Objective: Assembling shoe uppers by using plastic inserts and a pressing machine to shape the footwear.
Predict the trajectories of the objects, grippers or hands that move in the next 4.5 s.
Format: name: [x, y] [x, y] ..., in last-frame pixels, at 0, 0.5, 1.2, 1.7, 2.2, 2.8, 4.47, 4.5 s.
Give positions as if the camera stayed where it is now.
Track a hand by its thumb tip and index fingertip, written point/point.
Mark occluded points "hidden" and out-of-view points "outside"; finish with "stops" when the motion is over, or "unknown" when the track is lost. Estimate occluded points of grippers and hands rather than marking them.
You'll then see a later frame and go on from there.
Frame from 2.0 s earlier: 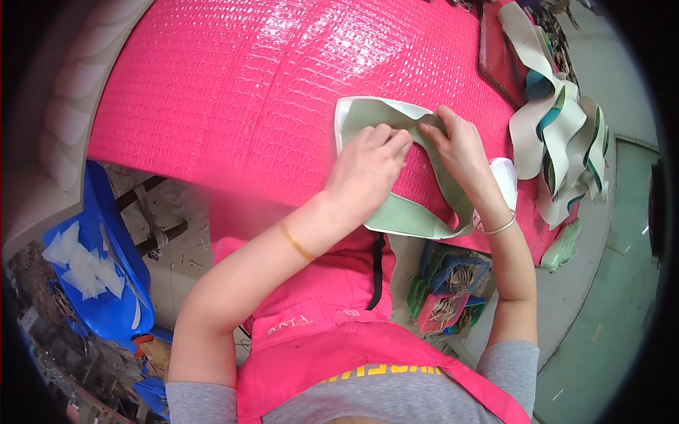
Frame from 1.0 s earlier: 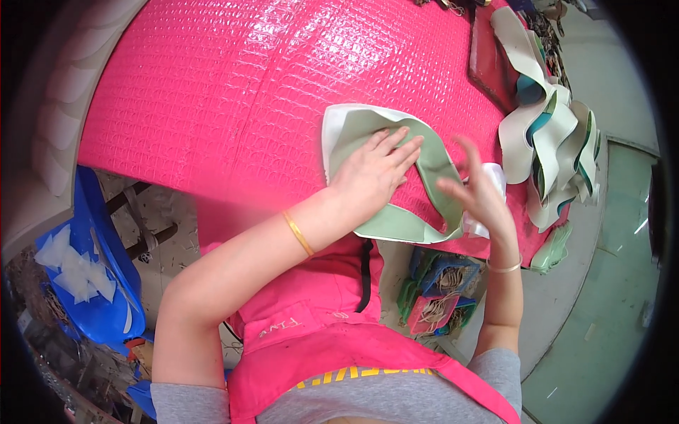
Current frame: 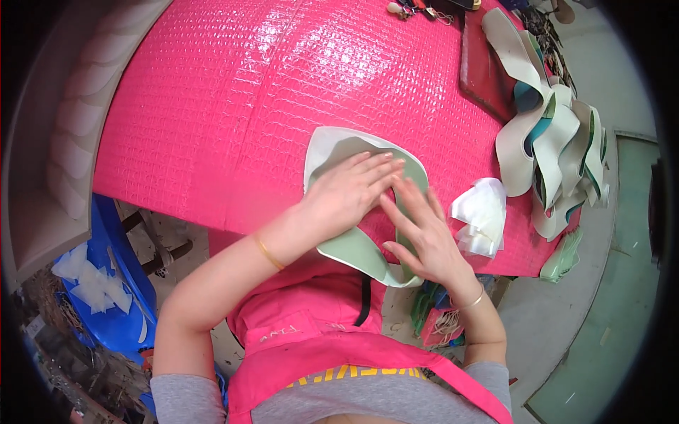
pale green shoe upper: [371, 170] [366, 179] [334, 177] [330, 170] [343, 110] [241, 86] [572, 229] [598, 249]
left hand: [379, 200]/[399, 170] [330, 82]/[328, 55] [257, 239]/[271, 219] [265, 232]/[270, 221] [329, 127]/[333, 121] [208, 72]/[230, 71] [412, 303]/[431, 280] [423, 316]/[445, 286]
right hand: [390, 245]/[384, 198] [388, 173]/[390, 128] [291, 233]/[283, 190] [343, 239]/[323, 205] [522, 111]/[495, 78] [230, 132]/[261, 148] [524, 269]/[526, 250] [550, 264]/[550, 250]

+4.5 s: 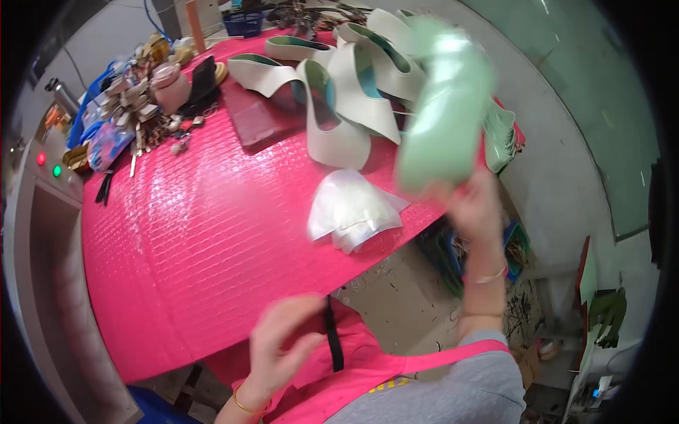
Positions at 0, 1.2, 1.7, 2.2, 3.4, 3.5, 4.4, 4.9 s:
pale green shoe upper: [446, 111] [507, 134] [519, 116] [512, 125] stops
white shoe upper with teal lining: [331, 122] [331, 122] [331, 122] [319, 131] [205, 148] [202, 156] [158, 169] [79, 196]
white shoe upper with green heel lining: [265, 75] [265, 75] [265, 75] [265, 75] [218, 73] [215, 74] [226, 101] [226, 101]
stack of translucent plastic inserts: [353, 210] [353, 210] [353, 210] [353, 210] [353, 210] [353, 210] [240, 267] [301, 251]
left hand: [326, 338]/[319, 306] [373, 323]/[379, 305] [314, 287]/[314, 259] [283, 104]/[277, 104] [172, 147]/[174, 152] [170, 166]/[174, 167] [73, 158]/[76, 154] [64, 194]/[66, 181]
right hand: [423, 187]/[418, 173] [486, 140]/[499, 114] [510, 130]/[508, 108] [312, 54]/[315, 47] [237, 74]/[230, 69] [234, 80]/[226, 75] [221, 260]/[221, 212] [295, 242]/[296, 210]

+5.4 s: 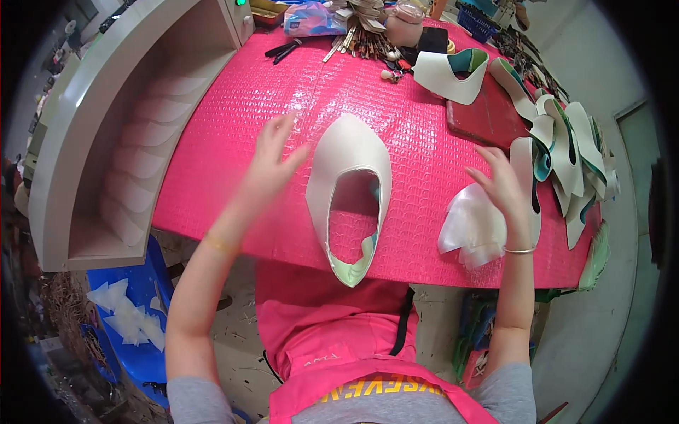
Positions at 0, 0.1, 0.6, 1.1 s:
left hand: [302, 147]/[297, 117] [319, 157]/[312, 139] [315, 141]/[322, 111] [434, 246]/[445, 221]
right hand: [466, 171]/[477, 148] [401, 162]/[412, 145] [490, 199]/[496, 186] [456, 249]/[460, 233]

